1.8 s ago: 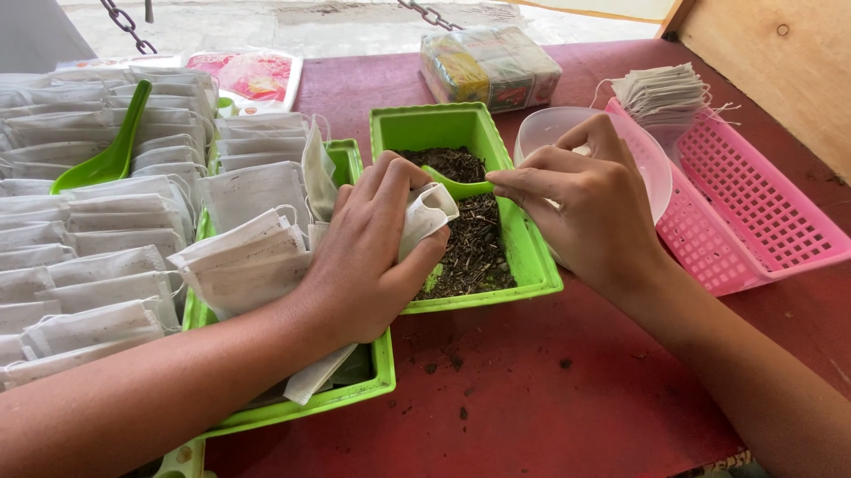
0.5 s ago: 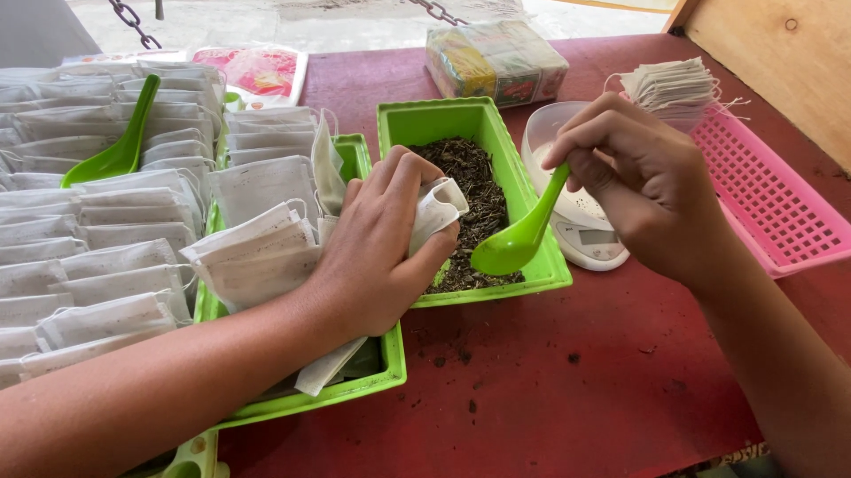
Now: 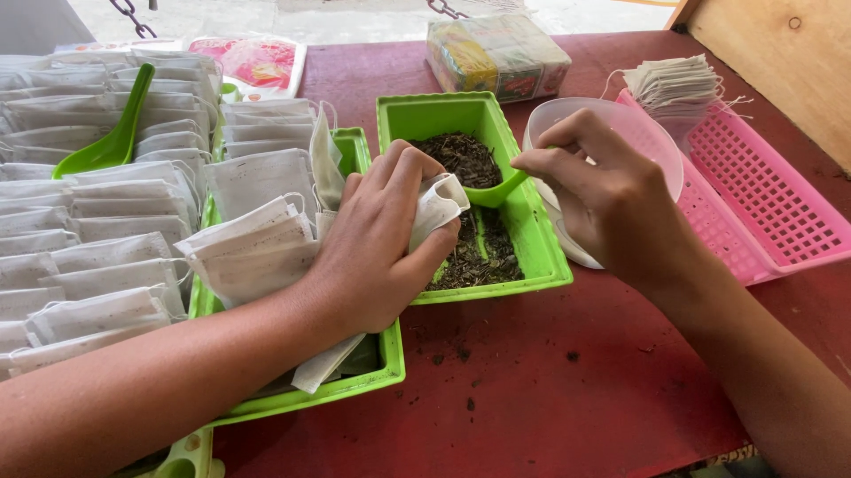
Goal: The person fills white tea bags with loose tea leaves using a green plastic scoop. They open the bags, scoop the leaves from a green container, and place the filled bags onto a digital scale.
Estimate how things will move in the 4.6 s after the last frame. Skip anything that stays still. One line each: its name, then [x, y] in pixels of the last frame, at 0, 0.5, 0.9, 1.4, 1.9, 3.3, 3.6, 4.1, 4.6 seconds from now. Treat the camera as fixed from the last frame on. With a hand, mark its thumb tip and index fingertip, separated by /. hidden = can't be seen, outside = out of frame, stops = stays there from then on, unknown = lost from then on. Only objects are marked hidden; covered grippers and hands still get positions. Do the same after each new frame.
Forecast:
green plastic scoop: [500, 191] [482, 173] [489, 166] [488, 160] [541, 116] [515, 175] [499, 185] [480, 188] [548, 96]
white drawstring tea bag: [437, 210] [437, 211] [437, 210] [437, 210] [432, 203] [437, 206] [432, 204] [432, 206] [413, 180]
left hand: [454, 228]/[443, 191] [451, 226]/[442, 191] [454, 229]/[442, 191] [454, 227]/[442, 192] [449, 212]/[436, 191] [461, 231]/[437, 187] [461, 225]/[432, 188] [464, 228]/[447, 180] [445, 191]/[434, 147]
right hand: [540, 166]/[517, 161] [511, 173]/[492, 161] [505, 172]/[514, 177] [507, 175]/[525, 181] [595, 121]/[633, 120] [565, 169]/[600, 154] [538, 196]/[568, 187] [523, 213]/[563, 227] [572, 163]/[611, 194]

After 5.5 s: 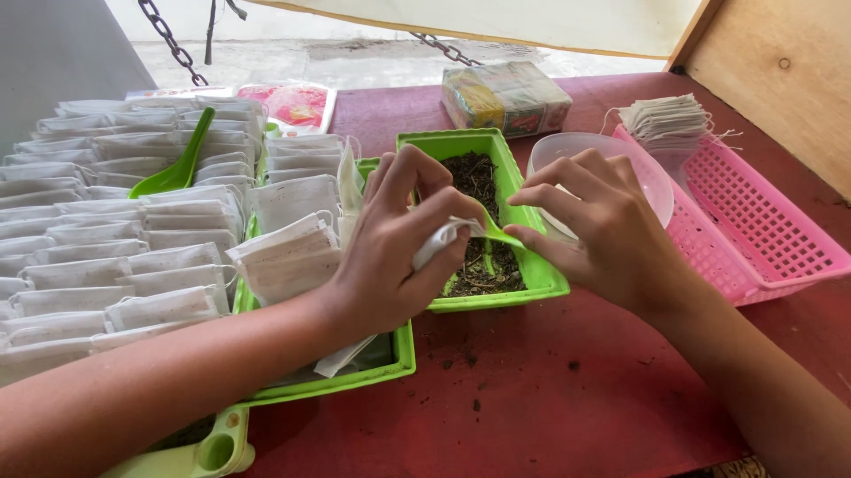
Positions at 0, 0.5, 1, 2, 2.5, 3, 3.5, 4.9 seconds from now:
white drawstring tea bag: [441, 242] [481, 218] [504, 182] [490, 180] [505, 178] [508, 188] [505, 180] [520, 193]
left hand: [468, 227]/[483, 223] [481, 218]/[496, 164] [478, 231]/[445, 232] [478, 229]/[470, 211] [476, 231]/[456, 228] [479, 230]/[475, 215] [483, 229]/[476, 203] [496, 234]/[481, 234]
right hand: [508, 239]/[512, 208] [491, 258]/[513, 208] [500, 234]/[532, 210] [494, 235]/[495, 216] [507, 227]/[535, 215] [512, 209]/[532, 212] [513, 211]/[533, 219] [514, 212]/[528, 220]

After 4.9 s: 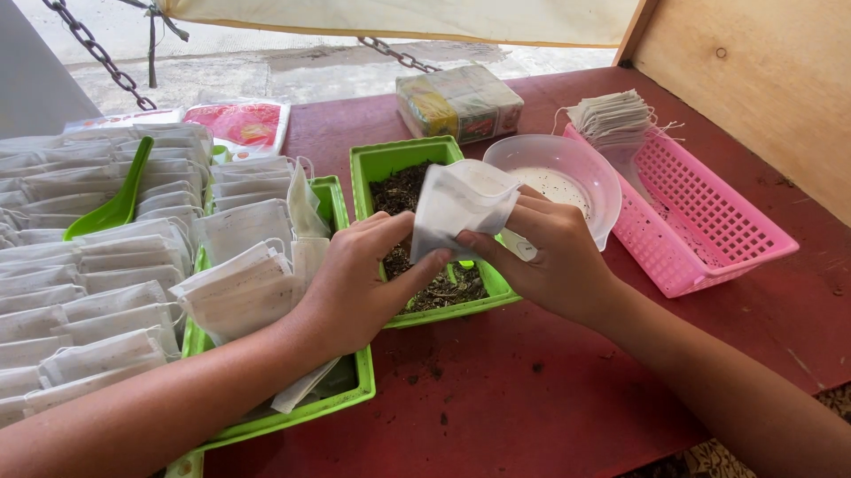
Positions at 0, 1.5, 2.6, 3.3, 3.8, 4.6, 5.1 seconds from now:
white drawstring tea bag: [461, 210] [446, 233] [439, 234] [434, 232] [433, 227] [441, 259] [488, 196]
left hand: [442, 252]/[429, 252] [433, 240]/[434, 234] [428, 236]/[429, 232] [431, 238]/[413, 241] [435, 242]/[425, 214] [440, 252]/[443, 243] [485, 205]/[483, 171]
right hand: [456, 230]/[472, 236] [459, 241]/[476, 248] [462, 239]/[471, 253] [459, 242]/[473, 250] [462, 235]/[473, 244] [464, 243]/[466, 241] [512, 208]/[530, 215]

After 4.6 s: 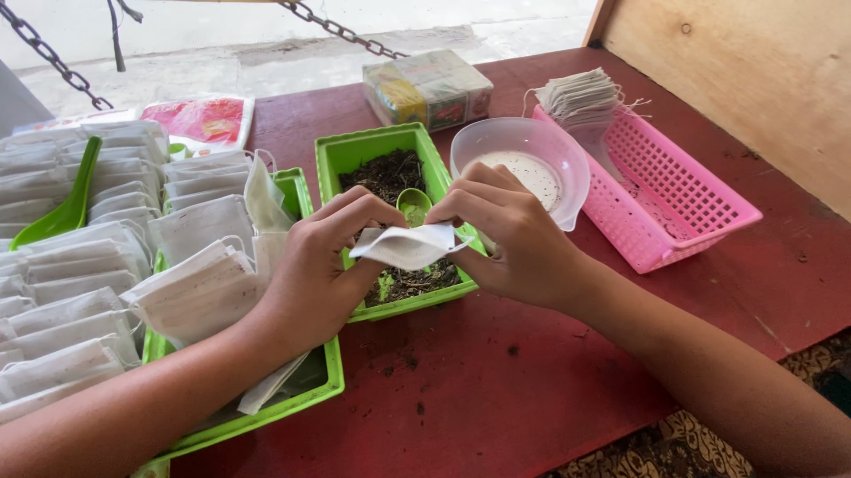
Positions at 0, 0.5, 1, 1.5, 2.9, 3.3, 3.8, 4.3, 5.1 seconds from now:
white drawstring tea bag: [407, 247] [451, 180] [552, 140] [535, 141] [539, 165] [541, 166] [541, 178] [532, 182] [531, 176]
left hand: [406, 240]/[408, 231] [449, 190]/[445, 154] [547, 143]/[548, 130] [528, 138]/[525, 133] [541, 162]/[546, 145] [545, 160]/[542, 151] [545, 174]/[541, 160] [536, 190]/[551, 156] [528, 188]/[545, 163]
right hand: [430, 230]/[432, 227] [476, 191]/[495, 197] [555, 135]/[575, 124] [561, 141]/[565, 136] [557, 167]/[561, 162] [554, 163]/[560, 164] [550, 179]/[557, 174] [554, 167]/[559, 180] [542, 192]/[549, 174]

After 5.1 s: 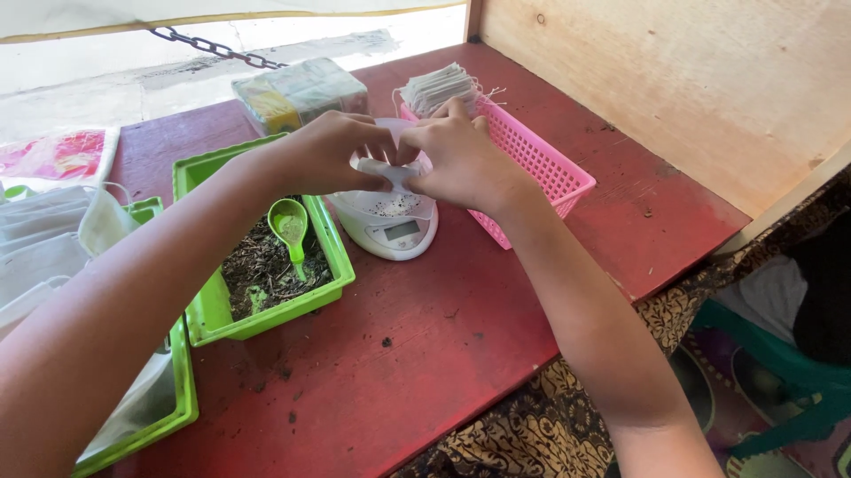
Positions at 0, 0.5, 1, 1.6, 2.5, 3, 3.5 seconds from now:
left hand: [386, 185]/[400, 159] [385, 159]/[391, 152] [390, 167]/[377, 151] [375, 168]/[386, 138] [389, 177]/[388, 138] [392, 173]/[400, 161] [387, 171]/[394, 171]
right hand: [402, 187]/[407, 169] [392, 171]/[403, 155] [404, 134]/[406, 133] [403, 175]/[395, 113] [381, 172]/[382, 175] [385, 169]/[393, 178] [390, 168]/[387, 166]

